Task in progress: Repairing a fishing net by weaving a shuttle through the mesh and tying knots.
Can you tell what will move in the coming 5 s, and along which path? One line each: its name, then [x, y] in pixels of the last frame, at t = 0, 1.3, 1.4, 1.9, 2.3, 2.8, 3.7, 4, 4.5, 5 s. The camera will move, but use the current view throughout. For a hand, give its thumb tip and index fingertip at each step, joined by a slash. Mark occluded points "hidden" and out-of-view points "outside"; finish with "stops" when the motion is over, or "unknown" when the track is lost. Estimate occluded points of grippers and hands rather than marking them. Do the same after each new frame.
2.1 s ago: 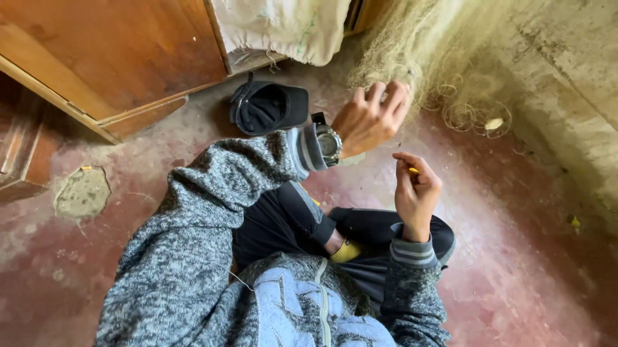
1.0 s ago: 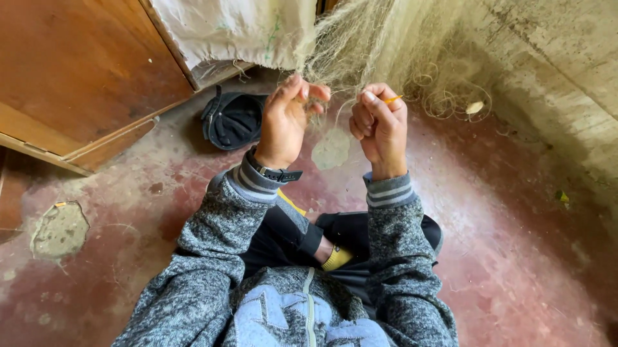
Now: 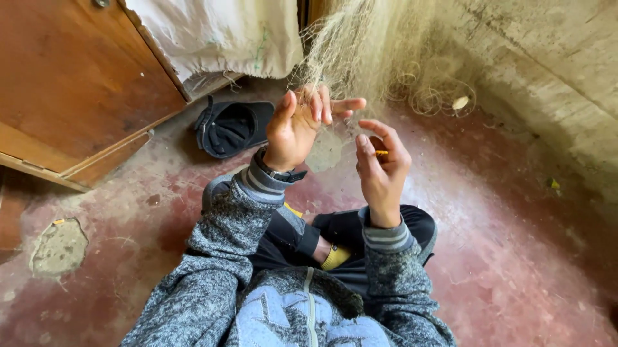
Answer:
yellow netting shuttle: [380, 152] [344, 231] [344, 237] [404, 137] [431, 55] [264, 230] [360, 127] [360, 115] [379, 112] [372, 108]
pale nylon fishing net: [381, 50] [377, 66] [375, 64] [367, 69] [345, 72] [369, 72] [373, 53] [370, 45] [368, 39] [361, 34]
left hand: [288, 93]/[315, 123] [287, 134]/[323, 143] [284, 136]/[321, 141] [291, 143]/[320, 148] [304, 134]/[315, 138] [295, 105]/[301, 127] [260, 101]/[282, 126] [264, 99]/[286, 119] [265, 95]/[282, 114] [284, 96]/[283, 112]
right hand: [362, 137]/[360, 125] [312, 213]/[300, 206] [315, 217]/[300, 210] [378, 140]/[349, 126] [394, 51]/[373, 49] [270, 217]/[257, 213] [345, 117]/[342, 96] [337, 112]/[334, 107] [360, 105]/[357, 106] [353, 100]/[351, 102]

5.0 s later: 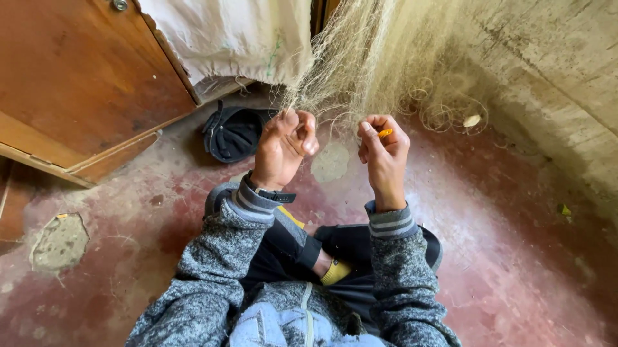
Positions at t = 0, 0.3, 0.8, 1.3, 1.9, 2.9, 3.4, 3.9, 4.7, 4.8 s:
yellow netting shuttle: [384, 133] [379, 135] [374, 173] [357, 213] [386, 158] [389, 198] [287, 273] [407, 149] [385, 132] [383, 136]
pale nylon fishing net: [379, 60] [383, 55] [394, 68] [403, 89] [412, 79] [397, 76] [396, 84] [394, 82] [398, 86] [400, 85]
left hand: [295, 116]/[294, 132] [310, 123]/[296, 134] [320, 123]/[307, 132] [303, 123]/[299, 146] [327, 110]/[322, 132] [329, 118]/[332, 134] [343, 138]/[346, 127] [327, 117]/[331, 119] [318, 114]/[323, 117] [317, 120]/[321, 126]
right hand: [365, 123]/[363, 125] [363, 126]/[360, 128] [375, 177]/[365, 174] [349, 205]/[339, 203] [371, 151]/[369, 150] [385, 179]/[388, 167] [294, 256]/[264, 250] [409, 163]/[391, 157] [381, 133]/[371, 122] [372, 135]/[367, 122]

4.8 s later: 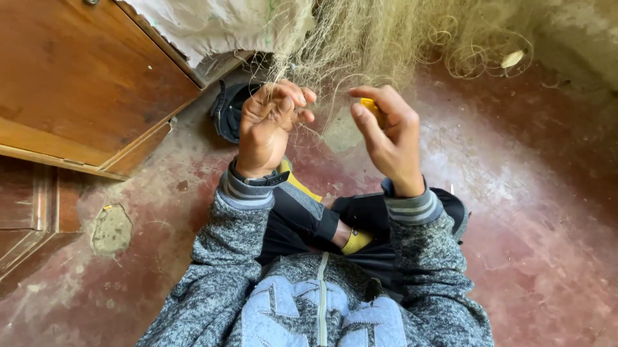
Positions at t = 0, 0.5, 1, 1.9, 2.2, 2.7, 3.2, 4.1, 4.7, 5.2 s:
yellow netting shuttle: [369, 105] [355, 98] [403, 97] [397, 105] [352, 107] [346, 109] [339, 99] [453, 193] [428, 129] [346, 217]
pale nylon fishing net: [381, 40] [379, 42] [391, 36] [399, 30] [395, 37] [390, 36] [398, 29] [385, 33] [385, 38] [381, 43]
left hand: [289, 98]/[297, 103] [287, 98]/[295, 100] [317, 110]/[315, 110] [305, 97]/[308, 102] [309, 99]/[313, 105] [313, 95]/[315, 97] [328, 93]/[328, 95] [290, 84]/[302, 98] [274, 91]/[288, 110] [283, 85]/[288, 104]
right hand: [355, 107]/[349, 91] [331, 97]/[326, 96] [371, 94]/[369, 96] [412, 82]/[382, 77] [346, 110]/[339, 105] [333, 107]/[326, 101] [363, 103]/[360, 66] [453, 190]/[455, 181] [420, 120]/[410, 112] [351, 210]/[330, 201]

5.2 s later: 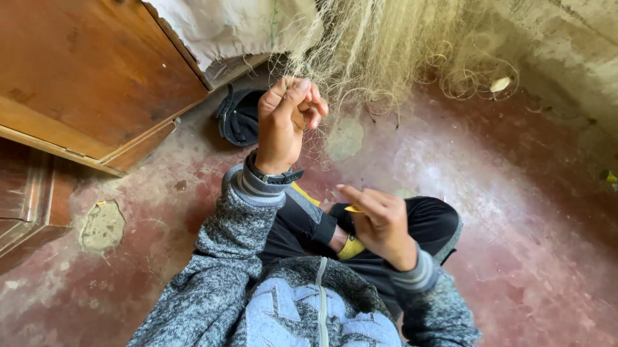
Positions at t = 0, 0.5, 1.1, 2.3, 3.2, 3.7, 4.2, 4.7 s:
yellow netting shuttle: [353, 209] [334, 212] [373, 206] [359, 151] [399, 142] [334, 126] [325, 131] [315, 166]
pale nylon fishing net: [396, 48] [421, 55] [415, 50] [383, 48] [380, 50] [370, 51] stops
left hand: [305, 81]/[308, 99] [364, 86]/[363, 95] [320, 90]/[327, 82] [276, 114]/[289, 93] [282, 121]/[287, 103] [288, 126]/[292, 109] [290, 127]/[294, 112] [292, 125]/[296, 117]
right hand: [358, 203]/[340, 193] [344, 204]/[326, 190] [368, 199]/[354, 187] [341, 143]/[341, 147] [393, 151]/[385, 140] [351, 118]/[332, 119] [330, 129]/[317, 124] [312, 161]/[309, 157]

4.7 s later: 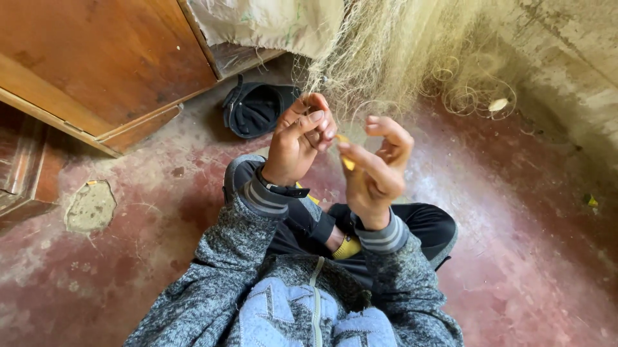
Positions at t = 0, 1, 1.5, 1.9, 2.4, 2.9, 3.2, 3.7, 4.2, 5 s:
yellow netting shuttle: [346, 154] [565, 155] [539, 151] [514, 163] [495, 178] [508, 213] [518, 210] [531, 219] [539, 219] [370, 106]
pale nylon fishing net: [406, 53] [411, 60] [409, 60] [408, 62] [404, 61] [411, 59] [406, 58] [398, 61] [396, 62] [398, 51]
left hand: [319, 115]/[323, 107] [330, 112]/[310, 103] [321, 107]/[312, 94] [315, 105]/[306, 92] [301, 97]/[297, 93] [311, 114]/[301, 104] [293, 112]/[294, 106] [300, 112]/[294, 113] [309, 114]/[305, 111] [312, 99]/[312, 101]
right hand: [343, 149]/[342, 145] [591, 160]/[583, 145] [560, 154]/[548, 142] [531, 165]/[515, 156] [513, 179]/[498, 166] [526, 221]/[511, 199] [541, 219]/[538, 205] [555, 235]/[541, 209] [561, 234]/[564, 214] [384, 106]/[373, 104]

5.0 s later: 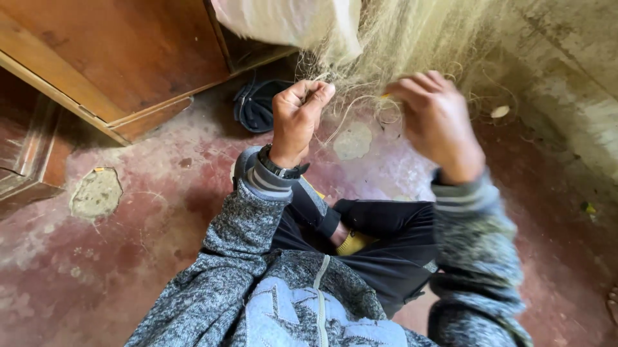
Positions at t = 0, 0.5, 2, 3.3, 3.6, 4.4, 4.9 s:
yellow netting shuttle: [386, 96] [351, 82] [423, 88] [425, 36] [425, 31] [434, 44] [432, 43]
pale nylon fishing net: [415, 46] [410, 39] [394, 29] [381, 30] [379, 33] [394, 34] [393, 32]
left hand: [331, 88]/[331, 91] [332, 81]/[335, 86] [312, 65]/[321, 76] [306, 78]/[315, 85] [302, 79]/[311, 86] [314, 100]/[323, 105] [314, 100]/[317, 113]
right hand: [399, 97]/[389, 95] [351, 84]/[352, 75] [405, 94]/[403, 92] [415, 30]/[404, 34] [412, 22]/[404, 29] [418, 31]/[421, 43] [417, 30]/[421, 42]

